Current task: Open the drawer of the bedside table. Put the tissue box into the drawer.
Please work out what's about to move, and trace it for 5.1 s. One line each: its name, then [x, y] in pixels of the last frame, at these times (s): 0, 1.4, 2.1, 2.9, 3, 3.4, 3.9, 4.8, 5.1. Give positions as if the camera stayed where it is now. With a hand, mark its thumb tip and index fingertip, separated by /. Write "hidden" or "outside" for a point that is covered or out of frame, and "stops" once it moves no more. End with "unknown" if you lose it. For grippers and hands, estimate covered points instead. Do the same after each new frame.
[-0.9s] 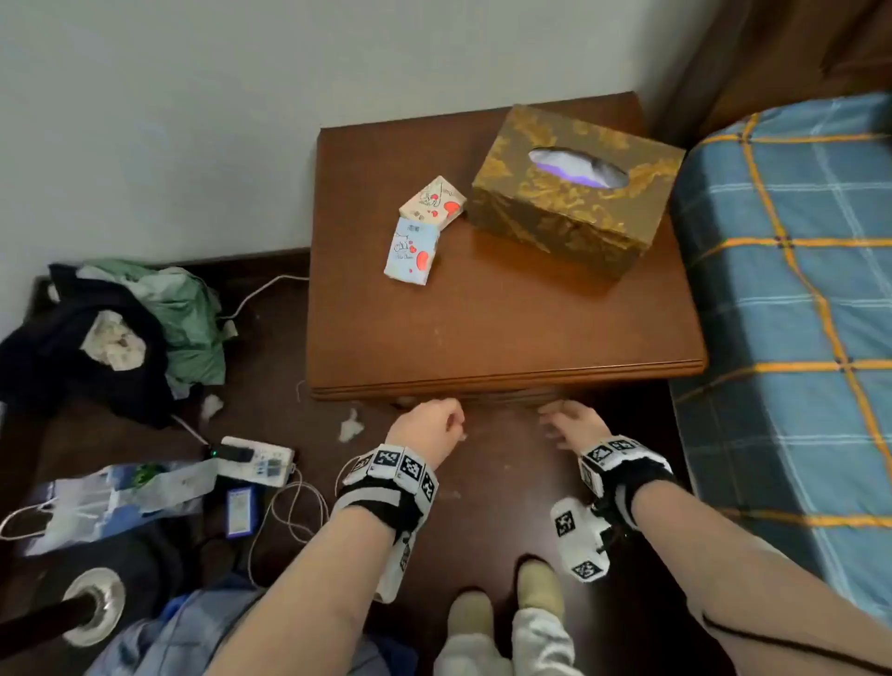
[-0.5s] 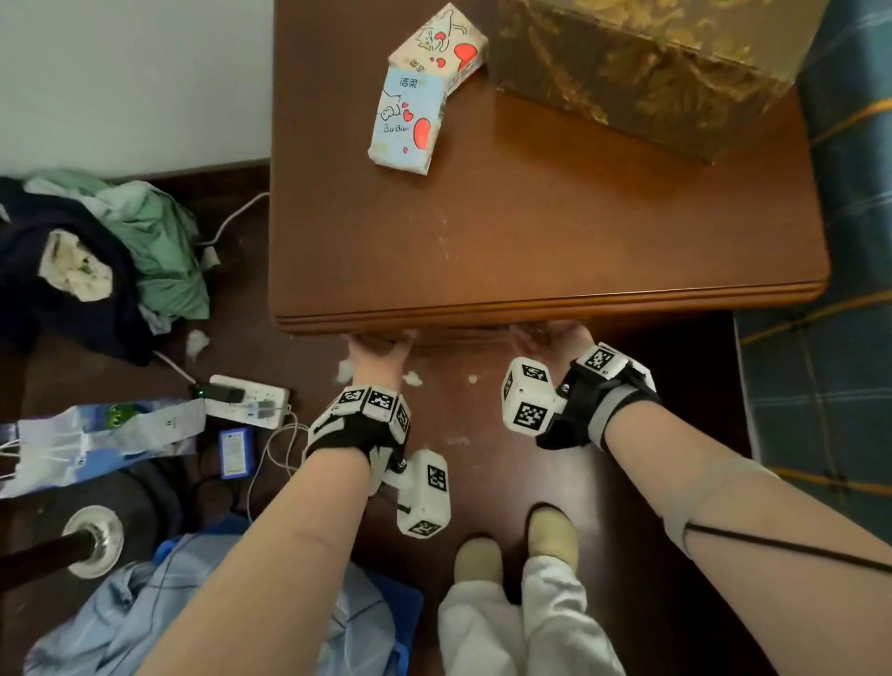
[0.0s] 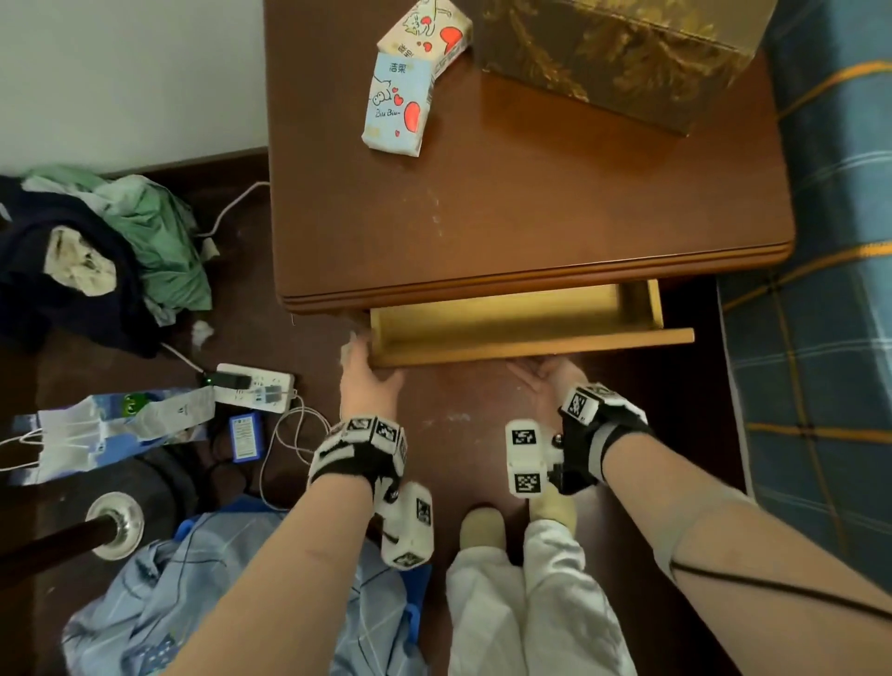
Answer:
wooden drawer: [519, 323] [516, 373] stops
gold patterned tissue box: [613, 49] [613, 49] [612, 60] [650, 303] [646, 336] [595, 360] [576, 340] [568, 352] [568, 352]
left hand: [402, 370]/[373, 337] [451, 315]/[453, 319] outside [637, 410]/[530, 292] [628, 450]/[532, 336] [538, 439]/[493, 365] [508, 401]/[482, 344] [488, 374]/[490, 357] [448, 194]/[445, 183]
right hand: [540, 365]/[529, 361] [690, 307]/[672, 293] [700, 6]/[748, 10] [810, 358]/[835, 274] [806, 403]/[815, 310] [687, 396]/[714, 336] [653, 364]/[676, 313] [620, 351]/[611, 330] [549, 191]/[529, 161]

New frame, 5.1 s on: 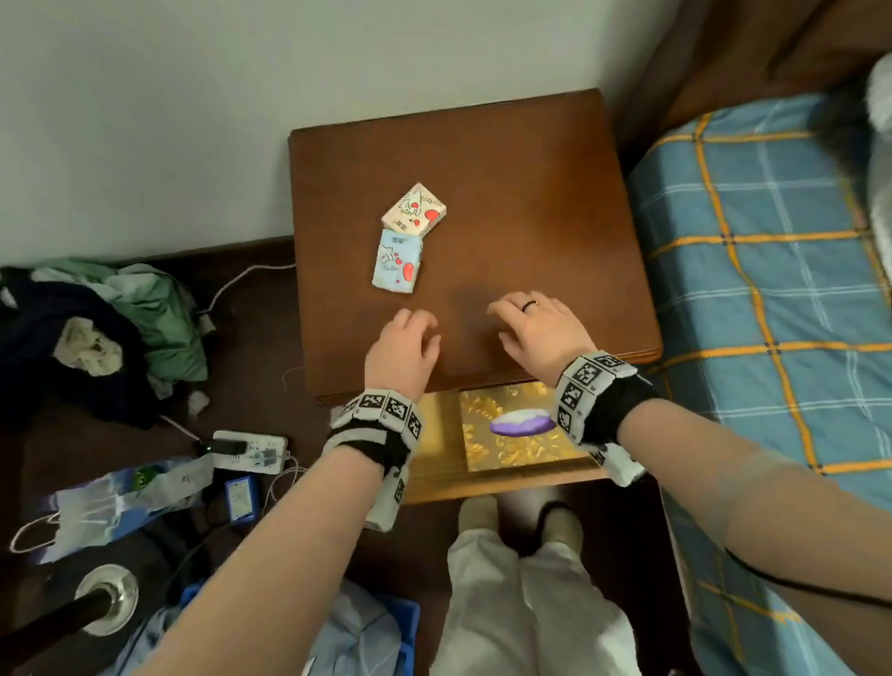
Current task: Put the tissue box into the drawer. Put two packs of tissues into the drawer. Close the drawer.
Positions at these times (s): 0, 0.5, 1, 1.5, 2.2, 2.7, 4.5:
wooden drawer: [481, 446] [481, 446] [481, 446] [481, 446] [481, 446] [481, 446] [473, 387]
light blue tissue pack: [397, 261] [409, 284] [400, 305] [421, 425] [430, 448] [442, 447] hidden
cream tissue pack: [415, 210] [407, 225] [438, 271] [421, 387] hidden hidden hidden
left hand: [438, 333]/[435, 322] [415, 286]/[383, 264] [392, 299]/[384, 295] [412, 429]/[396, 407] [428, 446]/[415, 437] [440, 445]/[431, 439] [408, 422]/[372, 396]
right hand: [504, 333]/[490, 309] [431, 225]/[397, 191] [436, 274]/[447, 248] [441, 409]/[433, 394] [450, 441]/[444, 422] [454, 427]/[442, 413] [576, 385]/[574, 367]

